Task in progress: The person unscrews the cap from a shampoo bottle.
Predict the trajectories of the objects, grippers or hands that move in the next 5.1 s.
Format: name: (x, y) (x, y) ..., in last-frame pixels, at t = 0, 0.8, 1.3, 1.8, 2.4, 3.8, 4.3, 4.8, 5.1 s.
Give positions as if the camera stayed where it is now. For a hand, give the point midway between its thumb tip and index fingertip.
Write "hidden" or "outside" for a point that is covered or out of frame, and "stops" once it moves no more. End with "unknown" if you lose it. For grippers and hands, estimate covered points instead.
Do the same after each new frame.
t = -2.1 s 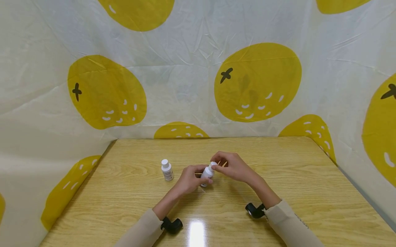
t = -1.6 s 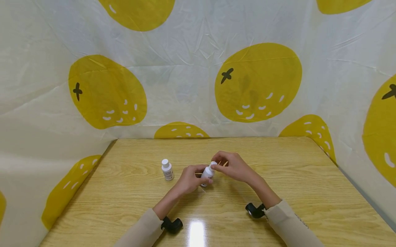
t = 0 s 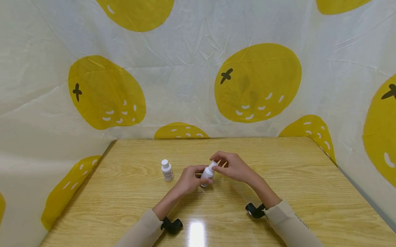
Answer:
small white bottle: (207, 176) (207, 176) (207, 176) (207, 176) (207, 176) (207, 175) (206, 174) (209, 164) (210, 157)
white bottle cap: (213, 165) (213, 165) (213, 166) (213, 165) (213, 165) (224, 158) (230, 156) (234, 156) (234, 157)
left hand: (216, 175) (216, 175) (217, 175) (217, 175) (217, 175) (216, 175) (214, 172) (216, 162) (217, 155)
right hand: (215, 166) (215, 166) (214, 166) (214, 167) (215, 167) (226, 159) (234, 157) (237, 158) (237, 158)

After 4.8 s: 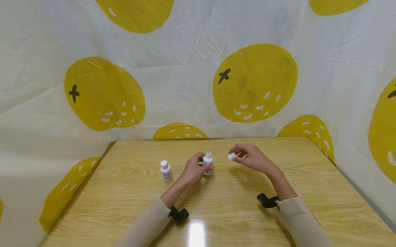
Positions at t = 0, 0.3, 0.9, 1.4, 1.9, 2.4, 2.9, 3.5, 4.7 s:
small white bottle: (208, 164) (209, 157) (210, 149) stops
left hand: (215, 162) (216, 156) (216, 146) (217, 145) (218, 148) (217, 150) (210, 157) (194, 178) (171, 172)

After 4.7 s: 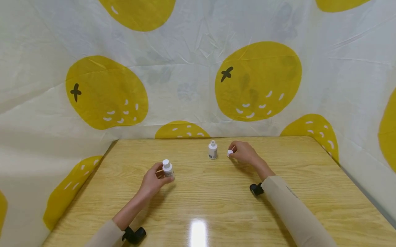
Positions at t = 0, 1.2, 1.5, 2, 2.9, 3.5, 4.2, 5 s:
small white bottle: (168, 172) (168, 172) (169, 171) (175, 169) (203, 168) (211, 172) stops
white bottle cap: (166, 163) (166, 163) (167, 162) (177, 159) (208, 160) (219, 163) stops
left hand: (173, 171) (174, 170) (174, 169) (182, 167) (212, 166) (221, 170) (221, 173) (222, 174)
right hand: (233, 154) (238, 152) (239, 152) (238, 156) (222, 162) (219, 163) (220, 166) (220, 168)

